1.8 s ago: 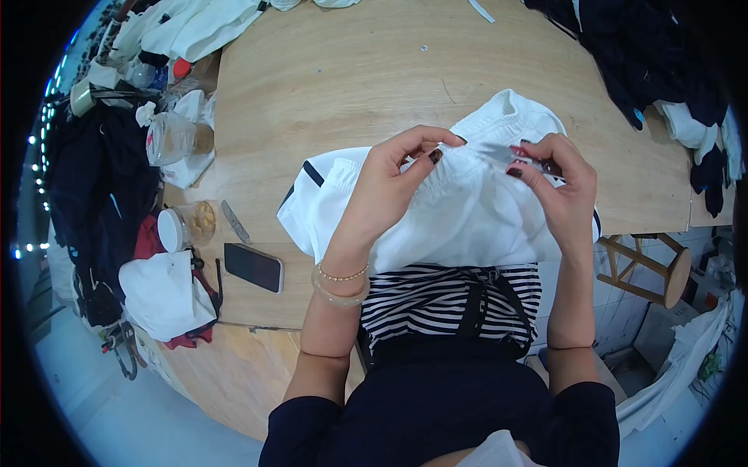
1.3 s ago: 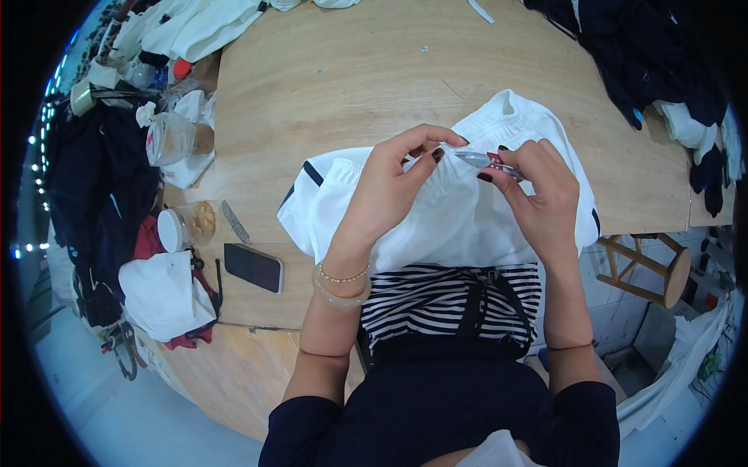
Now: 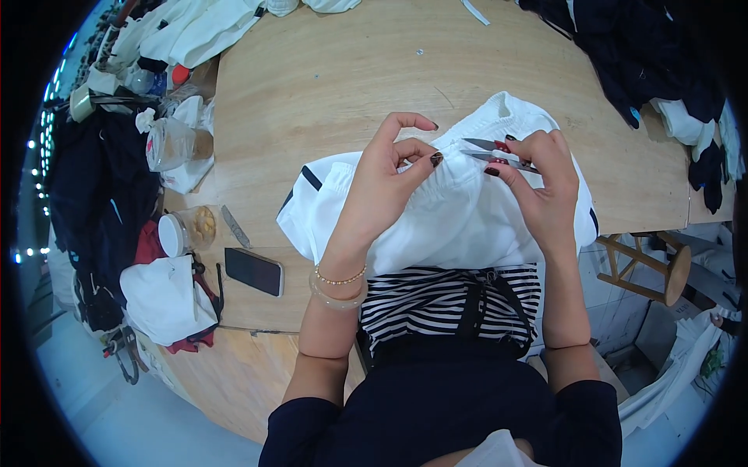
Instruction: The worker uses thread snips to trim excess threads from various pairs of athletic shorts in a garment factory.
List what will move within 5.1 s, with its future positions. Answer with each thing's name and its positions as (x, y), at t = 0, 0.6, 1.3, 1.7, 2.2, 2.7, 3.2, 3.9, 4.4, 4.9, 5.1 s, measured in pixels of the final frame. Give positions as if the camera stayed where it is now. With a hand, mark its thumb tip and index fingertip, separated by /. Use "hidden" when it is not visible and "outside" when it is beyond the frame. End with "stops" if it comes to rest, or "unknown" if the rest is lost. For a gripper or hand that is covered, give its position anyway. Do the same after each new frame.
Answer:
white athletic shorts with navy trim: (450, 212) (454, 213) (463, 216) (463, 221) (464, 225) (463, 219) (461, 216) (461, 215) (459, 213) (458, 211) (455, 208)
red-handled thread snips: (500, 154) (497, 148) (525, 162) (507, 170) (508, 175) (581, 129) (542, 129) (528, 107) (480, 159) (491, 119) (568, 78)
left hand: (435, 160)/(432, 130) (437, 167)/(447, 156) (451, 180)/(444, 159) (452, 182)/(453, 155) (451, 187)/(454, 159) (453, 183)/(437, 168) (442, 169)/(430, 158) (447, 173)/(440, 146) (441, 166)/(431, 148) (434, 161)/(430, 147) (425, 161)/(426, 146)
right hand: (492, 167)/(510, 151) (487, 162)/(503, 149) (515, 172)/(529, 153) (499, 185)/(513, 163) (497, 190)/(512, 168) (568, 132)/(558, 116) (529, 128)/(525, 119) (512, 112)/(505, 109) (467, 162)/(469, 147) (481, 126)/(479, 118) (540, 85)/(538, 65)

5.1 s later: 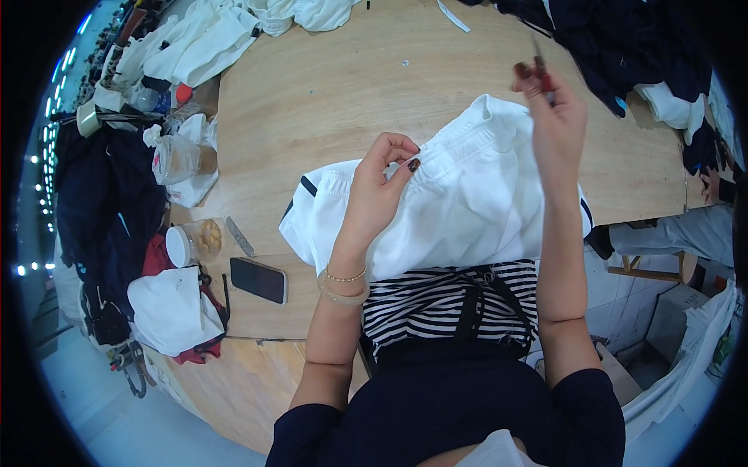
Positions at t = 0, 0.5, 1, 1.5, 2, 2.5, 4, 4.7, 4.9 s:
red-handled thread snips: (542, 72) (501, 116) (484, 134) (454, 144) (470, 123) (483, 130) (485, 159) (492, 155) (486, 164)
left hand: (415, 165)/(414, 151) (442, 155)/(430, 148) (407, 140)/(410, 143) (406, 140)/(410, 145) (404, 145)/(402, 139) (407, 151)/(408, 152) (426, 170)/(412, 147) stops
right hand: (515, 82)/(513, 64) (486, 124)/(484, 119) (483, 145)/(490, 128) (462, 153)/(465, 137) (471, 141)/(477, 124) (476, 139)/(481, 128) (483, 175)/(491, 149) stops

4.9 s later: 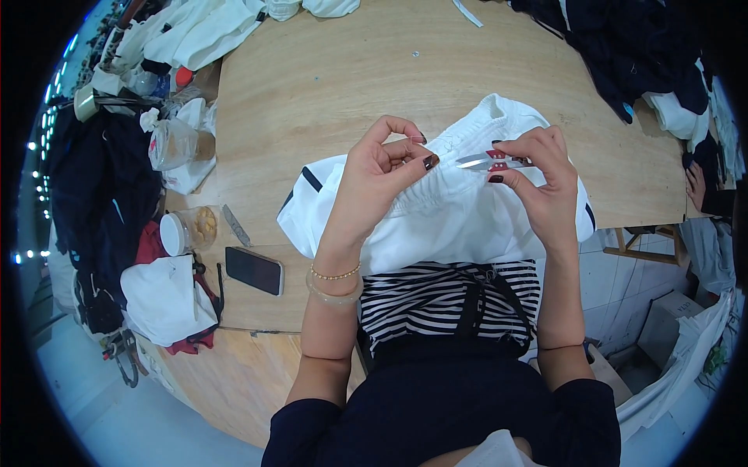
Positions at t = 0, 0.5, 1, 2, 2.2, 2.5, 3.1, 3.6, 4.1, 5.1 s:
white athletic shorts with navy trim: (449, 205) (450, 205) (449, 205) (450, 177) (438, 186) (438, 184) (443, 197) stops
red-handled thread snips: (496, 161) (494, 164) (481, 158) (599, 72) (538, 114) (533, 118) (522, 128) (516, 125) stops
left hand: (432, 163)/(419, 140) (432, 162)/(421, 140) (433, 160)/(423, 139) (321, 130)/(356, 88) (349, 178)/(375, 141) (358, 175)/(379, 137) (433, 170)/(420, 154) (421, 160)/(411, 160) (455, 178)/(445, 153) (429, 150)/(429, 150)
right hand: (494, 175)/(501, 151) (490, 180)/(496, 155) (481, 172)/(489, 146) (570, 78)/(575, 66) (544, 116)/(540, 105) (485, 115)/(477, 107) (504, 139)/(496, 134) (508, 124)/(497, 124) stops

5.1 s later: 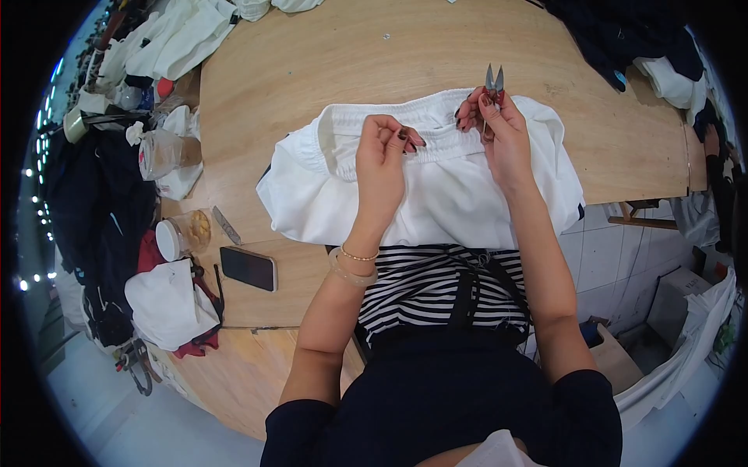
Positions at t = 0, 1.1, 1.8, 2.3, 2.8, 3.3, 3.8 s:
red-handled thread snips: (493, 96) (496, 92) (492, 92) (490, 93) (488, 92) (488, 91) (434, 154)
left hand: (407, 133)/(406, 133) (360, 136)/(348, 108) (401, 158)/(395, 141) (397, 164)/(395, 156) (383, 143)/(382, 138) (365, 156)/(359, 137) (394, 170)/(383, 137)

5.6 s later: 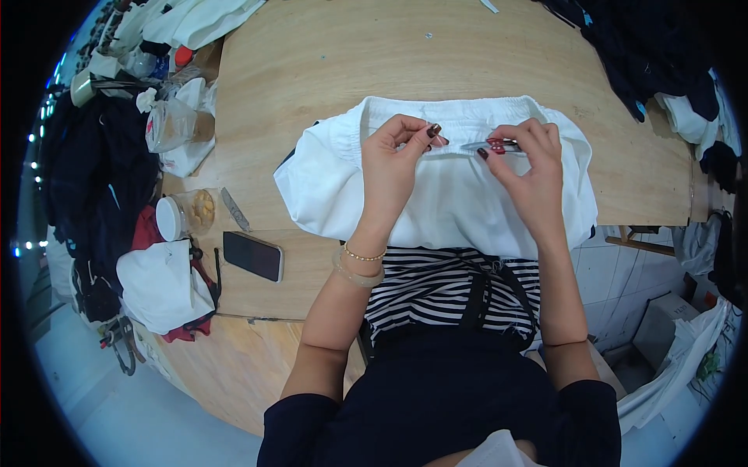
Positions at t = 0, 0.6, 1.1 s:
red-handled thread snips: (496, 146) (491, 144) (472, 143)
right hand: (490, 157)/(498, 140) (482, 154)/(491, 142) (466, 153)/(475, 141)

